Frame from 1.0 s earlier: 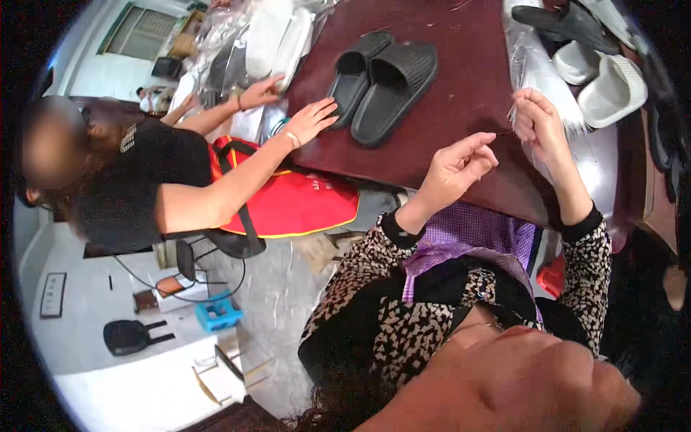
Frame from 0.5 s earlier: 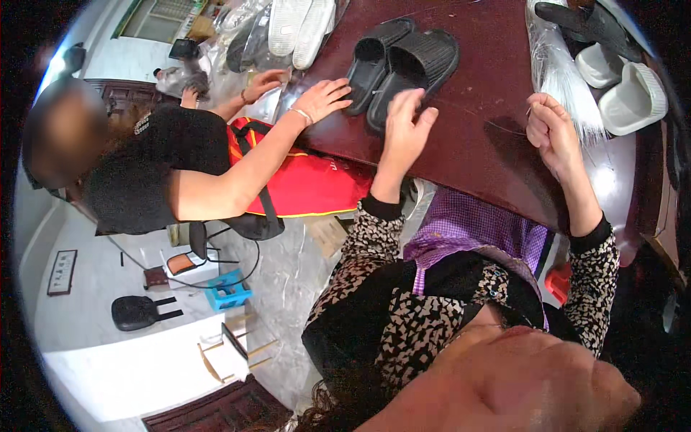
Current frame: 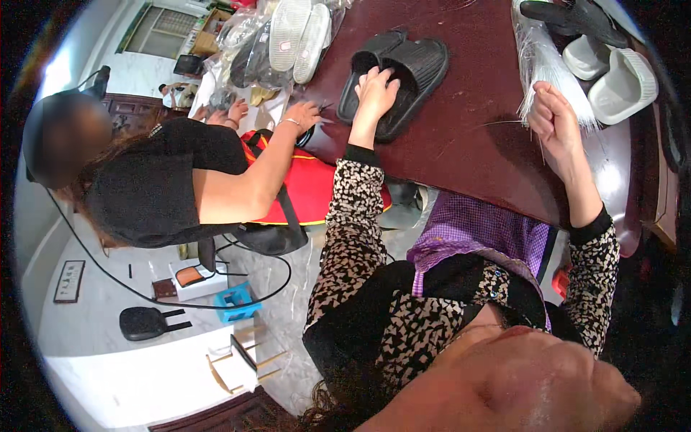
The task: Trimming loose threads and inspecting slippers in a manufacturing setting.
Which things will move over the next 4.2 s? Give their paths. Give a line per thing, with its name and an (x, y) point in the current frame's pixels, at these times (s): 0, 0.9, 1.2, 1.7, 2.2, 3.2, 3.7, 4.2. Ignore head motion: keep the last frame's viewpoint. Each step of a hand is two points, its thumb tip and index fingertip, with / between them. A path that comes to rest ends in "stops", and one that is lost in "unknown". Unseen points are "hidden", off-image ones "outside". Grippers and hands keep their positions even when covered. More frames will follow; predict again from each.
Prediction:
black slide slipper: (365, 69) (465, 107) stops
black slide slipper: (410, 84) (519, 125) stops
left hand: (399, 84)/(391, 72) (490, 137)/(495, 119) (492, 152)/(501, 143) (474, 125)/(481, 112) (460, 109)/(466, 106) (472, 115)/(474, 120) (476, 96)/(479, 103) (474, 96)/(478, 105)
right hand: (543, 89)/(535, 85) (542, 88)/(535, 85) (542, 87)/(535, 84) (541, 86)/(535, 85) (534, 88)/(529, 88) (528, 132)/(533, 129) (518, 130)/(518, 101) (524, 140)/(518, 117)

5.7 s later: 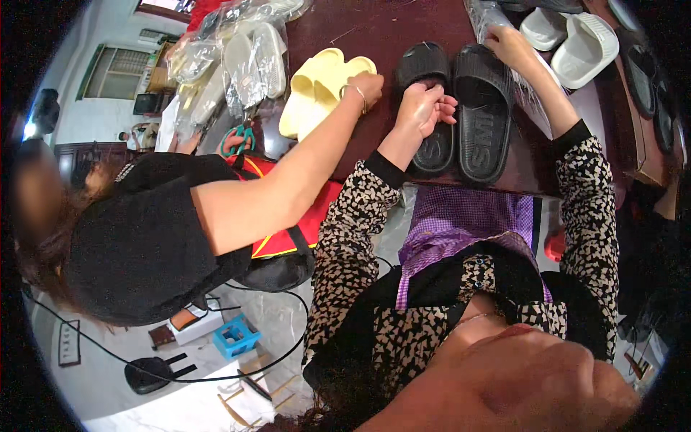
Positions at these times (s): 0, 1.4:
left hand: (440, 85)/(445, 89) (429, 45)/(427, 34)
right hand: (486, 39)/(492, 35) (442, 21)/(441, 22)

